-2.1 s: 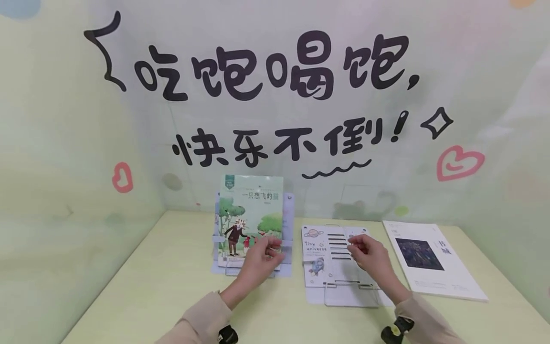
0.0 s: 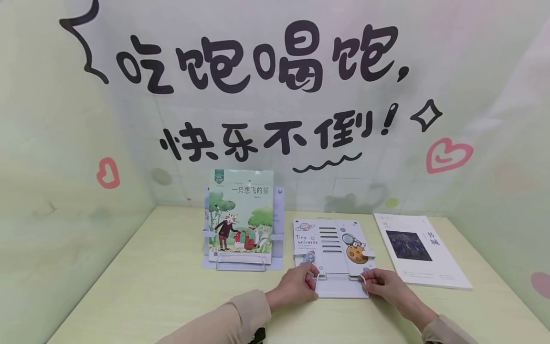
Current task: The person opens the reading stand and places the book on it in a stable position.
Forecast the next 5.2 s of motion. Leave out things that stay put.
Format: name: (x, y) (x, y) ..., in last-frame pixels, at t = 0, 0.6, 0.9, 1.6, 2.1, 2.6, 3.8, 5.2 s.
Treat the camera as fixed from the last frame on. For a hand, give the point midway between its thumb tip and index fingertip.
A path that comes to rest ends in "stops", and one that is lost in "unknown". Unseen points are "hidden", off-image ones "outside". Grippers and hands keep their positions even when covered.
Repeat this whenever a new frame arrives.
white space-themed reading stand: (332, 250) (331, 251) (331, 251) (332, 251) (333, 252) (333, 253) (336, 246) (341, 244)
left hand: (309, 288) (308, 286) (306, 285) (308, 288) (290, 245) (289, 243) (295, 237) (294, 229)
right hand: (356, 283) (357, 286) (358, 288) (359, 293) (374, 253) (365, 247) (366, 244) (376, 250)

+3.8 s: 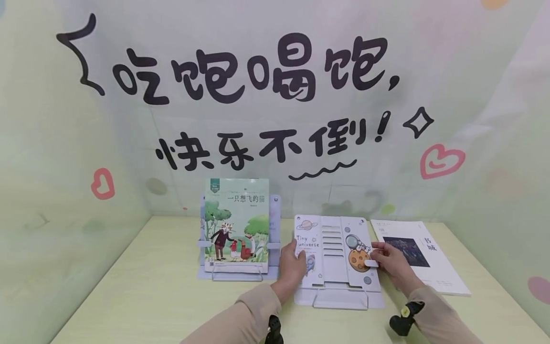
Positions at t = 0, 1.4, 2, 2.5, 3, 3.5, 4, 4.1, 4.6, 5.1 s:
white space-themed reading stand: (333, 253) (338, 251) (340, 250) (337, 252) (334, 255) (330, 259) (328, 262) (327, 262) (324, 263) (323, 256)
left hand: (291, 244) (290, 236) (317, 210) (349, 215) (350, 219) (346, 226) (343, 231) (343, 232) (339, 233) (329, 223)
right hand: (363, 250) (372, 256) (375, 260) (369, 267) (366, 272) (382, 258) (373, 259) (372, 260) (373, 262) (385, 262)

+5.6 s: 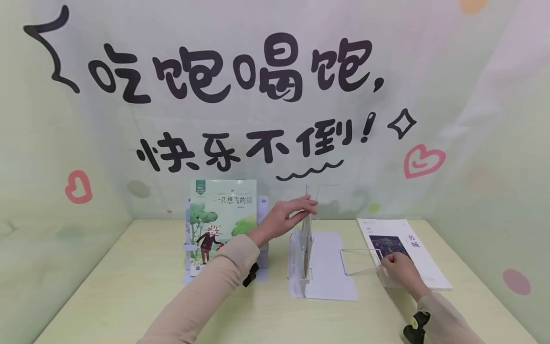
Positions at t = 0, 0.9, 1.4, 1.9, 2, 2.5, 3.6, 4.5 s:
white space-themed reading stand: (308, 250) (306, 251) (308, 250) (310, 248) (311, 248) (315, 248) (319, 247) (321, 248)
left hand: (305, 214) (303, 213) (307, 214) (312, 215) (313, 215) (322, 217) (330, 220) (334, 221)
right hand: (379, 264) (341, 269) (335, 273) stops

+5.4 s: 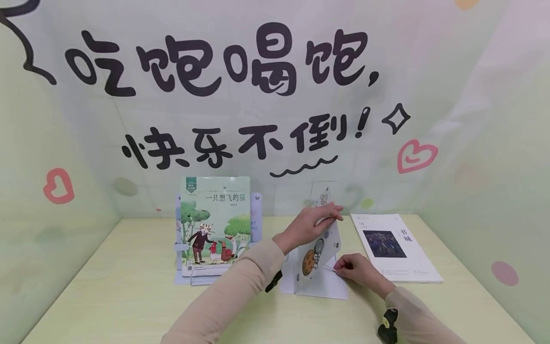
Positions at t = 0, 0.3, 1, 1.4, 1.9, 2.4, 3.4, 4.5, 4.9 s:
white space-themed reading stand: (315, 246) (316, 245) (316, 241) (316, 241) (317, 240) (321, 240) (321, 230) (315, 223) (316, 224)
left hand: (331, 219) (331, 220) (305, 204) (299, 206) (305, 206) (299, 207) (277, 222) (276, 226) (281, 225)
right hand: (328, 271) (328, 271) (329, 278) (304, 281) (302, 277) (313, 280) (351, 244) (345, 229) (371, 232)

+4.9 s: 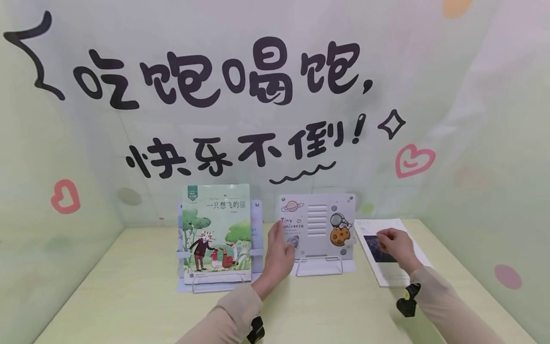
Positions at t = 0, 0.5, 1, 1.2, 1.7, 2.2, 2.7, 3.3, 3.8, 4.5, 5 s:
white book with dark cover picture: (394, 250) (394, 250) (395, 250) (395, 251) (394, 252) (397, 256) (400, 255) (411, 255) (397, 239) (340, 200) (325, 197)
left hand: (280, 230) (339, 262) (359, 274) (360, 275) (363, 275) (372, 273) (371, 279) (374, 282) (358, 264) (298, 219) (283, 213)
right hand: (371, 236) (419, 255) (419, 266) (418, 267) (417, 267) (418, 270) (422, 277) (422, 263) (414, 246) (363, 203) (347, 201)

